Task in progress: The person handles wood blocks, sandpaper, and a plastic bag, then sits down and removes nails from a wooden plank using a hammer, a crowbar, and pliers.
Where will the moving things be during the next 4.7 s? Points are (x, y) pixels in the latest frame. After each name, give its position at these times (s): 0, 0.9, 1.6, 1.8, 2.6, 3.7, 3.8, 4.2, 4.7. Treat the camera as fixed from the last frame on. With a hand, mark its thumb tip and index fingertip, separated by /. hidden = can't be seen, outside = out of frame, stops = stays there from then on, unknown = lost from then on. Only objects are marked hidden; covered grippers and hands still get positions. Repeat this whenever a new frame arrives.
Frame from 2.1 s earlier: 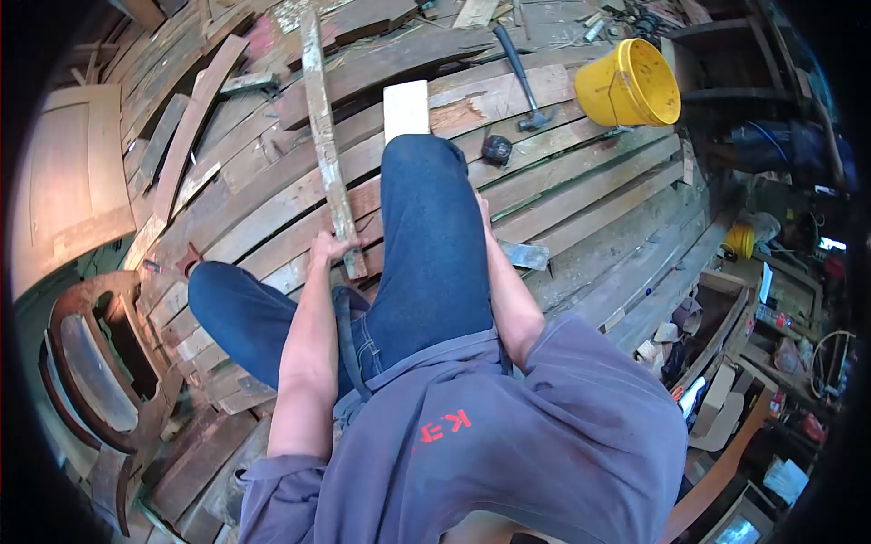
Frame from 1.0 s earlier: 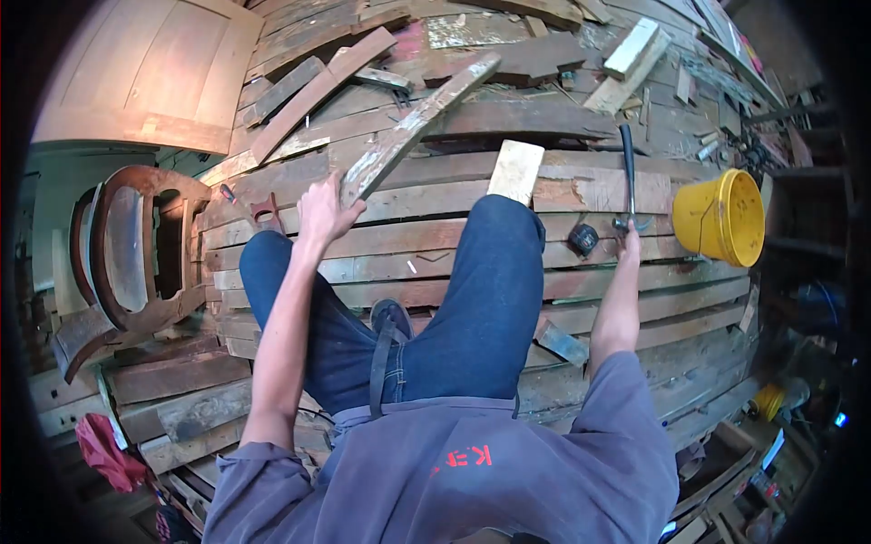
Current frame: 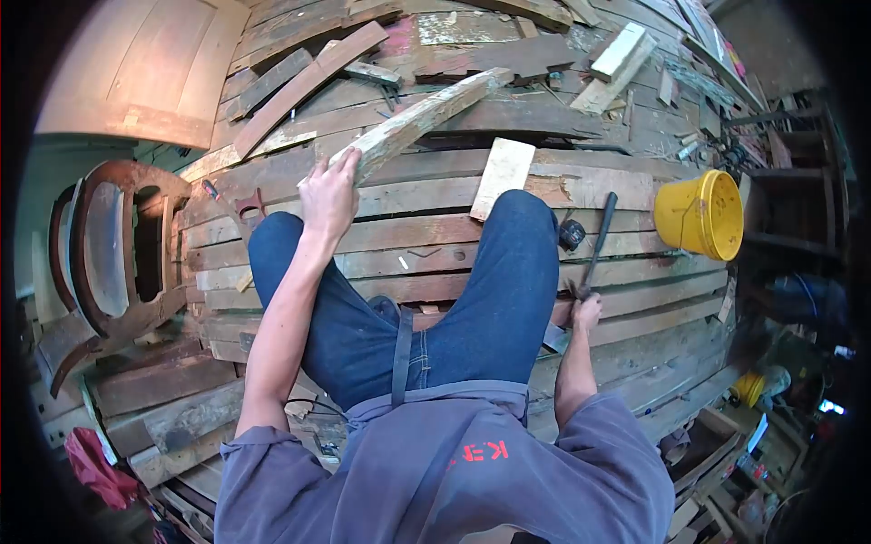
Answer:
long wooden plank with peeling white paint: (412, 122) (446, 107) (424, 103) (421, 105) (405, 104) (421, 117) stops
claw hammer with black handle: (596, 252) (632, 246) (600, 334) (596, 347) (599, 306) (576, 294) (576, 291) (577, 179) (377, 171)
left hand: (346, 188)/(355, 151) (359, 176)/(340, 158) (330, 165)/(325, 147) (323, 157)/(326, 145) (338, 174)/(323, 142) (354, 214)/(343, 193) (355, 206)/(340, 192) (329, 183)/(334, 190) (350, 208)/(339, 184)
right hand: (581, 301)/(594, 298) (614, 248)/(623, 249) (584, 337)/(598, 323) (589, 360)/(597, 330) (579, 333)/(602, 318) (580, 284)/(578, 290) (580, 281)/(578, 287) (565, 213)/(568, 216) (376, 178)/(383, 196)

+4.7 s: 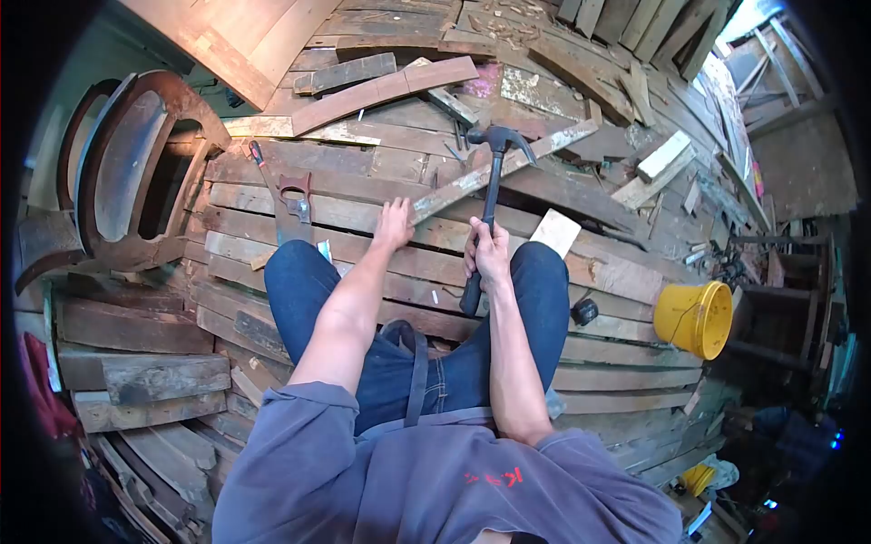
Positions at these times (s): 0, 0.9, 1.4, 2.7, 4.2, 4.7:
long wooden plank with peeling white paint: (498, 167) (416, 174) (417, 168) (414, 172) (422, 172) (423, 166)
claw hammer with black handle: (489, 215) (506, 227) (414, 245) (397, 248) (443, 223) (407, 247)
left hand: (408, 230)/(405, 203) (358, 246)/(341, 222) (369, 245)/(351, 219) (372, 242)/(351, 218) (381, 238)/(368, 215) (378, 242)/(365, 217)
right hand: (475, 218)/(475, 237) (501, 227)/(498, 250) (414, 250)/(429, 266) (395, 255)/(412, 264) (438, 228)/(446, 246) (411, 256)/(423, 257)

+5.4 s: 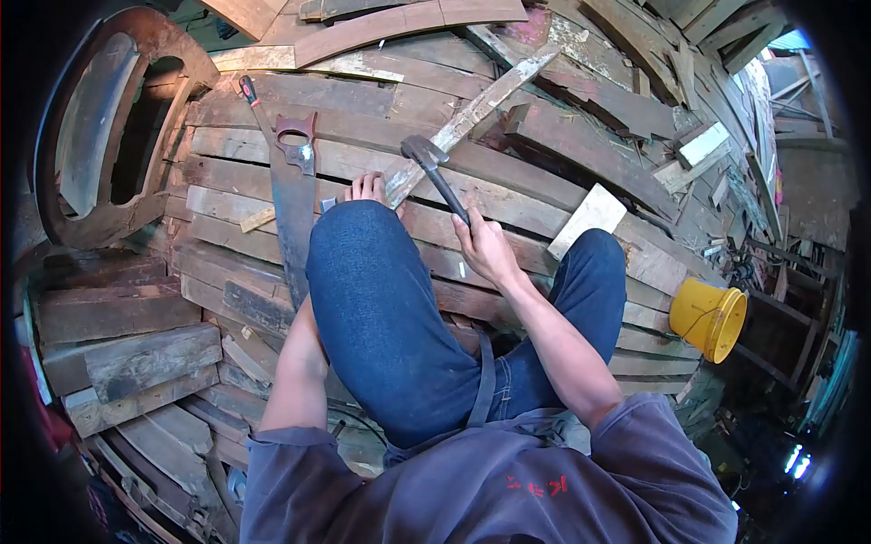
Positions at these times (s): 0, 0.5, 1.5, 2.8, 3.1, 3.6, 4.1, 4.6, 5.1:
long wooden plank with peeling white paint: (465, 120) (464, 122) (467, 122) (472, 121) (475, 121) (475, 124) (481, 124) (486, 123) (488, 121)
claw hammer with black handle: (453, 201) (442, 212) (452, 204) (441, 212) (450, 208) (524, 200) (521, 201) (507, 204) (495, 206)
left hand: (398, 208)/(378, 176) (393, 209)/(376, 178) (398, 208)/(376, 177) (395, 206)/(377, 174) (394, 210)/(381, 175) (402, 208)/(411, 170) stops
right hand: (457, 220)/(468, 224) (448, 228)/(463, 230) (455, 223)/(466, 226) (446, 231)/(457, 233) (455, 224)/(465, 226) (520, 193)/(514, 220) (518, 196)/(512, 220) (503, 209)/(504, 228) (494, 218)/(502, 235)

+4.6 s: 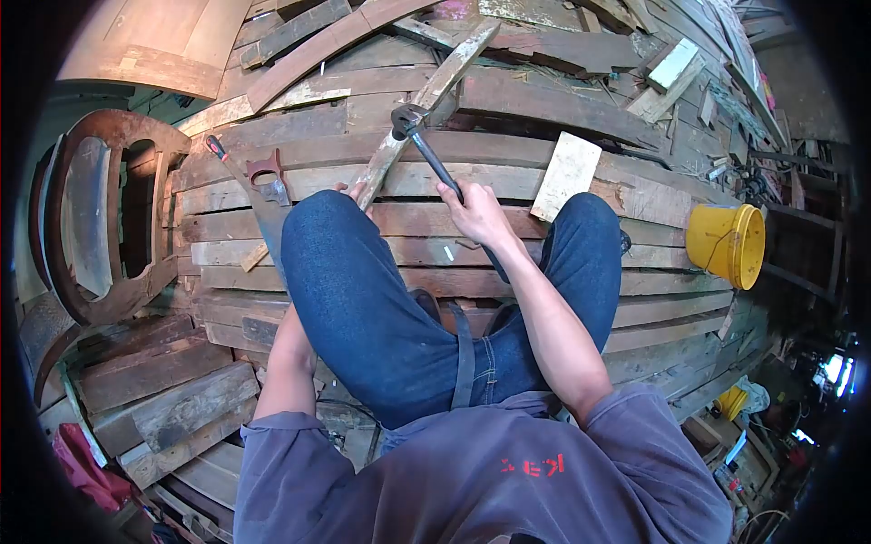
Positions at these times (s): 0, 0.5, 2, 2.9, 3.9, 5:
long wooden plank with peeling white paint: (419, 109) (420, 106) (386, 103) (401, 104) (379, 96) (368, 94)
left hand: (365, 214)/(359, 179) (367, 213)/(364, 177) (346, 203)/(324, 184) (359, 208)/(351, 180) (356, 197)/(339, 164) (334, 188)/(330, 174)
right hand: (442, 186)/(455, 202) (437, 196)/(455, 210) (453, 192)/(465, 206) (440, 193)/(452, 202) (438, 194)/(452, 205) (458, 202)/(468, 211)

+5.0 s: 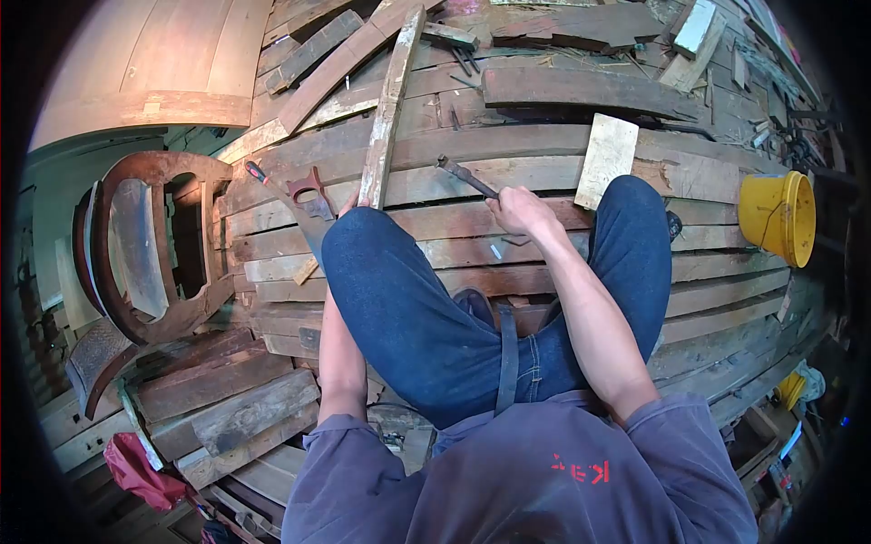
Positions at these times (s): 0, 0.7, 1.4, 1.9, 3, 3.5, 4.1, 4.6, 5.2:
long wooden plank with peeling white paint: (389, 103) (403, 116) (397, 120) (397, 115) (397, 115) (398, 112) (399, 102) (400, 98) (402, 91)
claw hammer with black handle: (483, 189) (484, 184) (430, 207) (426, 206) (424, 215) (429, 199) (481, 184) (481, 191) (482, 205)
left hand: (371, 199)/(366, 186) (405, 217)/(377, 197) (420, 226)/(387, 210) (418, 225)/(387, 208) (419, 222)/(391, 203) (417, 217)/(391, 196) (418, 210)/(394, 189) (421, 203)/(397, 181) (424, 194)/(403, 171)
right hand: (492, 201)/(505, 208) (487, 192)/(505, 207) (436, 215)/(455, 224) (426, 209)/(445, 224) (430, 224)/(451, 233) (435, 211)/(457, 222) (487, 197)/(501, 200) (488, 212)/(500, 209) (481, 227)/(494, 219)

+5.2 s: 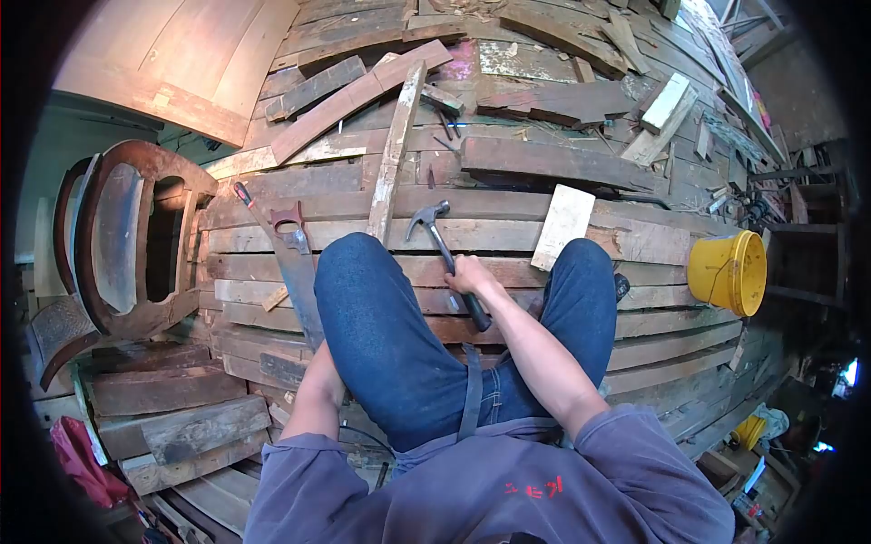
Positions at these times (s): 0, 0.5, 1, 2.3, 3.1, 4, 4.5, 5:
long wooden plank with peeling white paint: (395, 147) (428, 158) (431, 157) (343, 222) stops
claw hammer with black handle: (448, 258) (461, 264) (473, 284) (457, 275) (450, 266) (453, 269) (455, 273) (452, 267)
left hand: (399, 242)/(383, 219) (424, 201)/(413, 175) (454, 171)/(448, 143) (298, 187)/(279, 167) (493, 183)/(483, 162) (479, 182)/(470, 162) (477, 178)/(469, 161) (477, 192)/(466, 174)
right hand: (445, 277)/(457, 272) (456, 284)/(456, 282) (482, 275)/(488, 275) (463, 290)/(473, 285) (467, 305)/(465, 295) (468, 303)/(466, 296) (469, 301)/(466, 294) (467, 291)/(468, 289)

